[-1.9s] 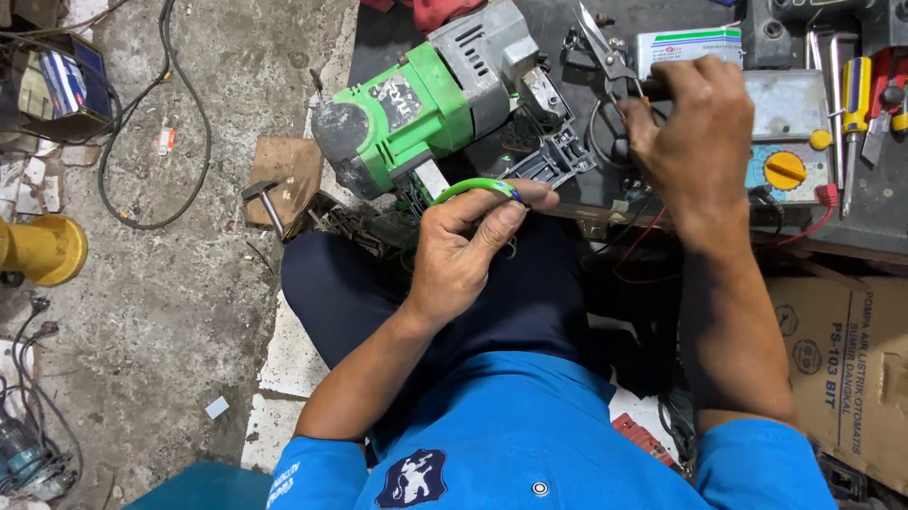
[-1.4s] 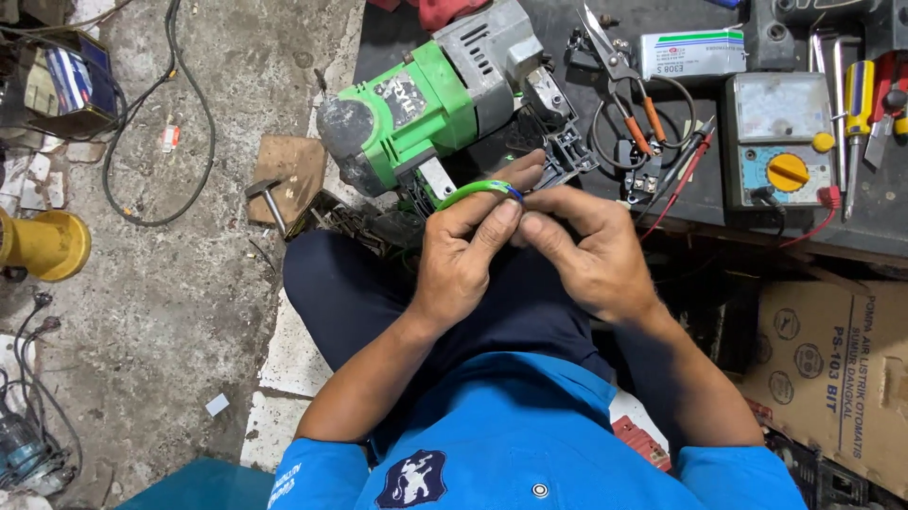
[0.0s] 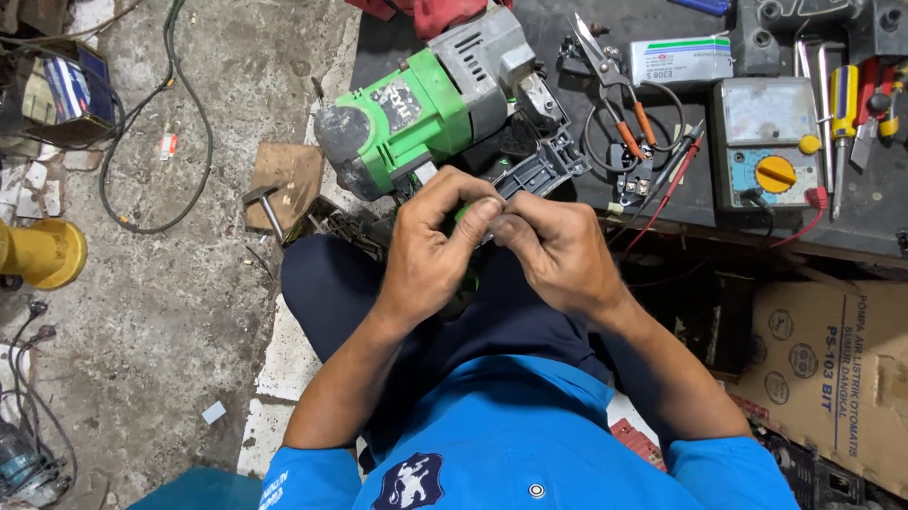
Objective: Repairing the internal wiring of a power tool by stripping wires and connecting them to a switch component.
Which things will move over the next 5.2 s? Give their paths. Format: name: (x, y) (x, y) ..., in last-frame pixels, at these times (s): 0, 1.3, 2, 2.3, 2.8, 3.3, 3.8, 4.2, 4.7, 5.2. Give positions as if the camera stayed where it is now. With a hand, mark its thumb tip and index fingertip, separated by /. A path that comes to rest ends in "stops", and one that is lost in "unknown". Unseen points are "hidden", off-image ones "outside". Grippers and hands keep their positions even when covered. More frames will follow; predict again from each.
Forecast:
green power cord with blue and brown wires: (490, 210) (469, 216) (466, 183) (454, 183) (470, 210) (477, 223) (492, 215) (497, 207) (505, 210) (499, 204)
left hand: (493, 199)/(505, 201) (447, 215)/(463, 179) (456, 197)/(466, 160) (449, 192)/(450, 165) (450, 210)/(465, 196) (472, 224)/(478, 209) (478, 215)/(483, 203) (488, 213)/(487, 203) (487, 227)/(499, 212) (485, 224)/(491, 210)
right hand: (502, 214)/(509, 243) (476, 252)/(508, 256) (523, 218)/(504, 212) (541, 259)/(525, 203) (550, 178)/(551, 156) (527, 176)/(522, 167) (495, 234)/(488, 233) (518, 220)/(537, 176) (543, 189)/(546, 180) (564, 171)/(558, 165)

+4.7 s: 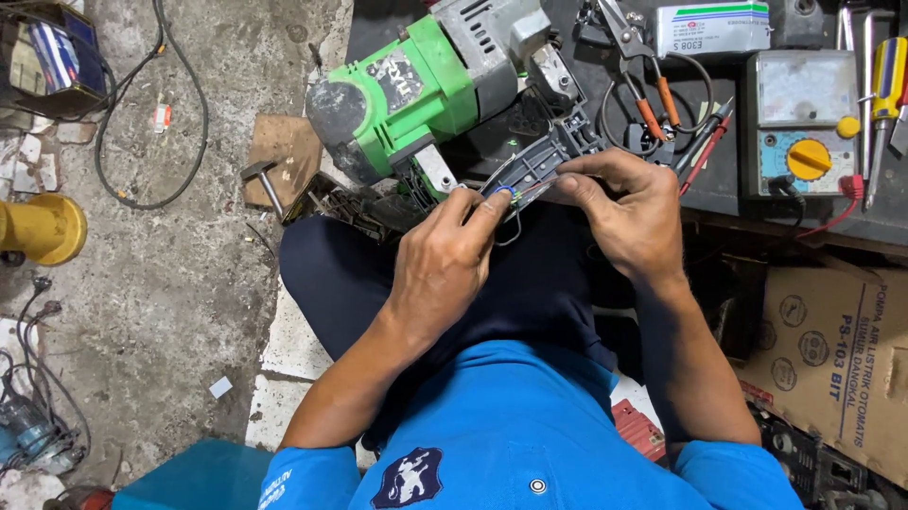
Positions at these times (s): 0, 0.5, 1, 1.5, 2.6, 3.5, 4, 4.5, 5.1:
orange-handled scissors: (641, 67) (641, 67) (641, 67) (641, 67) (635, 63) (695, 97) (577, 263) (577, 273) (570, 277)
green power cord with blue and brown wires: (511, 198) (504, 192) (504, 191) (494, 204) (509, 222) (509, 204) (512, 201) (517, 217) (515, 217)
left hand: (491, 216)/(505, 201) (490, 213)/(496, 197) (491, 212)/(497, 197) (493, 216)/(486, 198) (497, 227)/(510, 226) (506, 219)/(512, 224) (512, 218)/(521, 221) (512, 229)/(523, 240) (504, 232)/(520, 240)
right hand: (553, 175)/(557, 165) (577, 155)/(571, 148) (588, 156)/(580, 144) (596, 165)/(590, 156) (642, 103)/(664, 72) (678, 132)/(687, 102) (553, 301)/(583, 270) (556, 298)/(588, 292) (550, 300)/(568, 303)

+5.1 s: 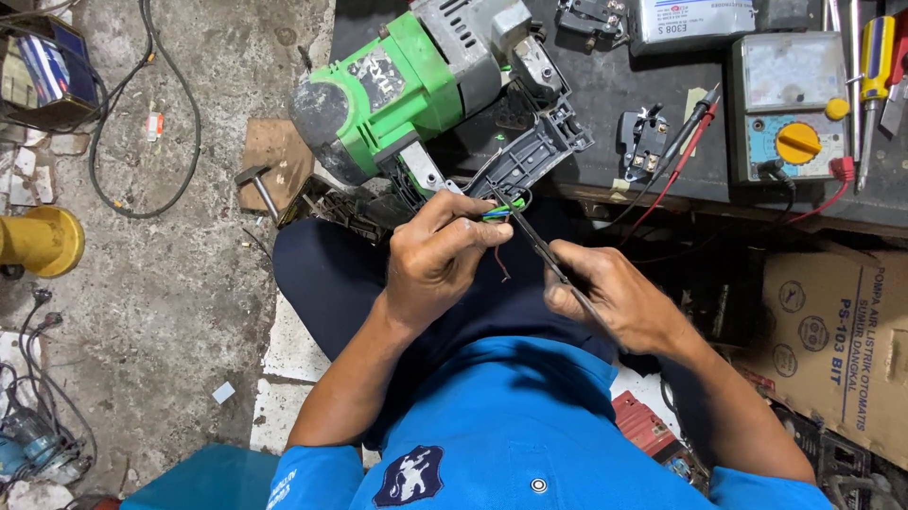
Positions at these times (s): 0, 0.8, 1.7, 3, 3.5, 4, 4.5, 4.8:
orange-handled scissors: (559, 269) (558, 272) (629, 54) stops
green power cord with blue and brown wires: (501, 211) (500, 218) (497, 235) (477, 203) (481, 219) (458, 226) (504, 188) (520, 174)
black trigger switch: (643, 143) (643, 143) (643, 143) (643, 143) (643, 143) (643, 143) (659, 119) (659, 134)
left hand: (491, 226)/(507, 234) (496, 229)/(507, 237) (486, 235)/(480, 226) (481, 211)/(473, 221) (479, 225)/(476, 219) (459, 231)/(466, 237) (498, 199)/(492, 186) (515, 185)/(507, 180)
right hand: (540, 293)/(559, 296) (530, 288)/(572, 294) (628, 98)/(671, 94) (643, 171)/(640, 160) (667, 205)/(679, 191) (650, 179)/(679, 160) (627, 113)/(697, 59) (645, 154)/(696, 81)

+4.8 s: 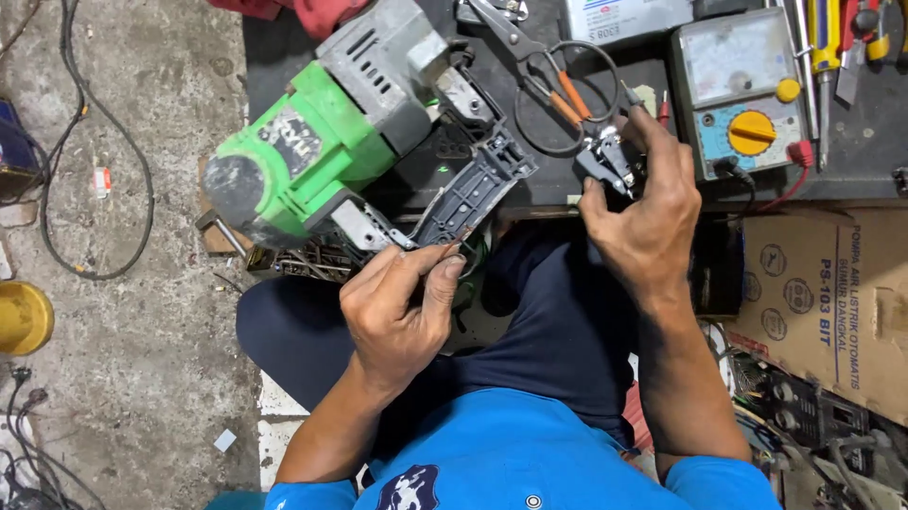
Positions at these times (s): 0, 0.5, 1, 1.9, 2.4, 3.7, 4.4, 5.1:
orange-handled scissors: (548, 74) (548, 74) (548, 74) (548, 74) (548, 74) (548, 74) (544, 74) (646, 53)
green power cord with blue and brown wires: (461, 244) (487, 245) (529, 227) (521, 239) (517, 248) (538, 251) stops
black trigger switch: (606, 163) (606, 180) (581, 196) (569, 178) (568, 180) stops
left hand: (456, 260)/(449, 250) (489, 258)/(498, 277) (530, 248)/(551, 234) (533, 257)/(550, 235) (525, 268)/(538, 233) (545, 268)/(551, 240) (532, 264)/(546, 244) (537, 265)/(540, 235)
right hand: (596, 181)/(635, 107) (571, 198)/(668, 133) (550, 212)/(647, 156) (548, 194)/(600, 129) (564, 216)/(607, 161) (543, 208)/(580, 165) (563, 118)/(572, 82) (638, 67)/(676, 4)

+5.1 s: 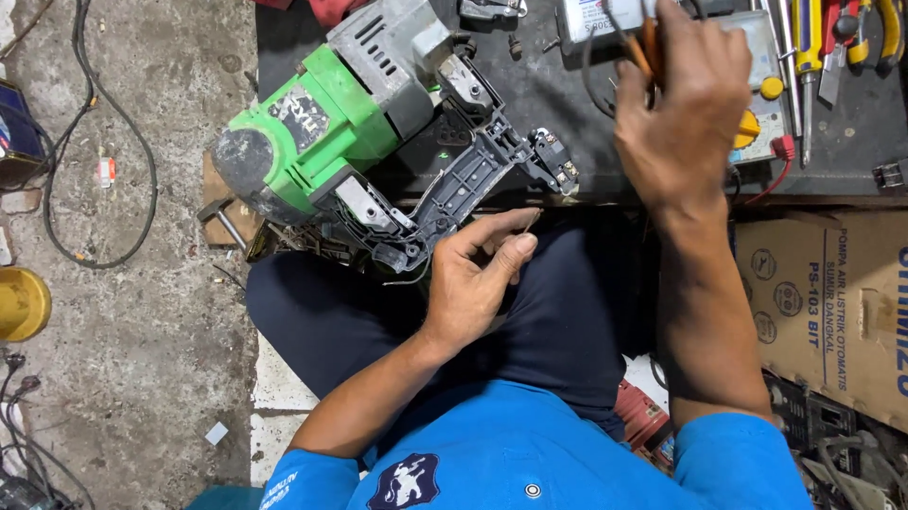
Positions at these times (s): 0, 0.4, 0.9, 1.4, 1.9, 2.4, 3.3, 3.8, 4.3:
orange-handled scissors: (636, 40) (648, 217) (583, 265) (581, 270) (580, 265) (579, 261) (580, 257) (575, 266) (575, 268)
left hand: (531, 238)/(535, 212) (528, 236)/(533, 235) (531, 236)/(538, 240) (535, 235)/(538, 240) (534, 234)/(535, 231) stops
right hand: (629, 58)/outside (611, 256)/(630, 229) (555, 299)/(595, 277) (561, 286)/(605, 295) (569, 272)/(603, 294) (582, 266)/(598, 288) (577, 262)/(599, 284) (574, 269)/(595, 294) (556, 279)/(592, 301)

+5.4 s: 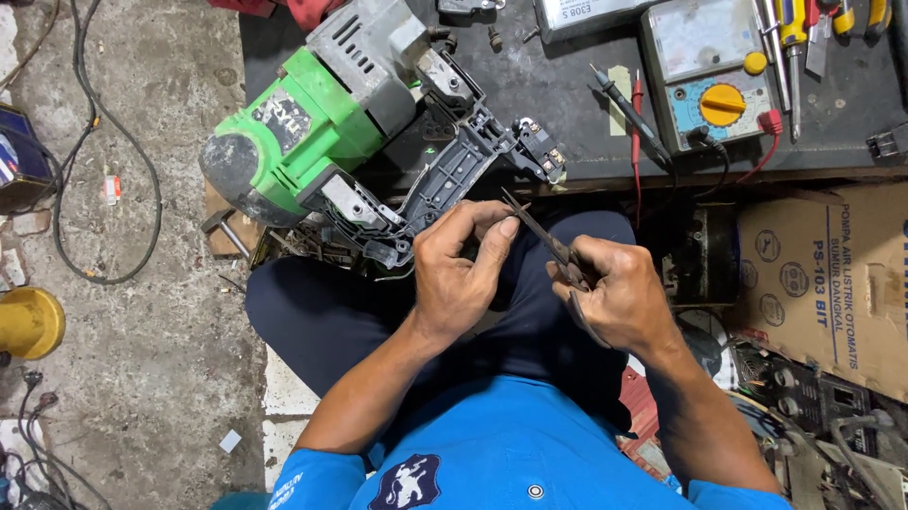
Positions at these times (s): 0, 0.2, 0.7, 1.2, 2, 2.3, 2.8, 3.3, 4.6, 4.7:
right hand: (541, 268)/(579, 288) (545, 260)/(584, 273) (544, 255)/(586, 268) (567, 250)/(588, 274) (551, 236)/(588, 257) (552, 234)/(589, 260) (555, 229)/(594, 259) (556, 240)/(594, 263) (549, 246)/(586, 264) (548, 246)/(588, 265)

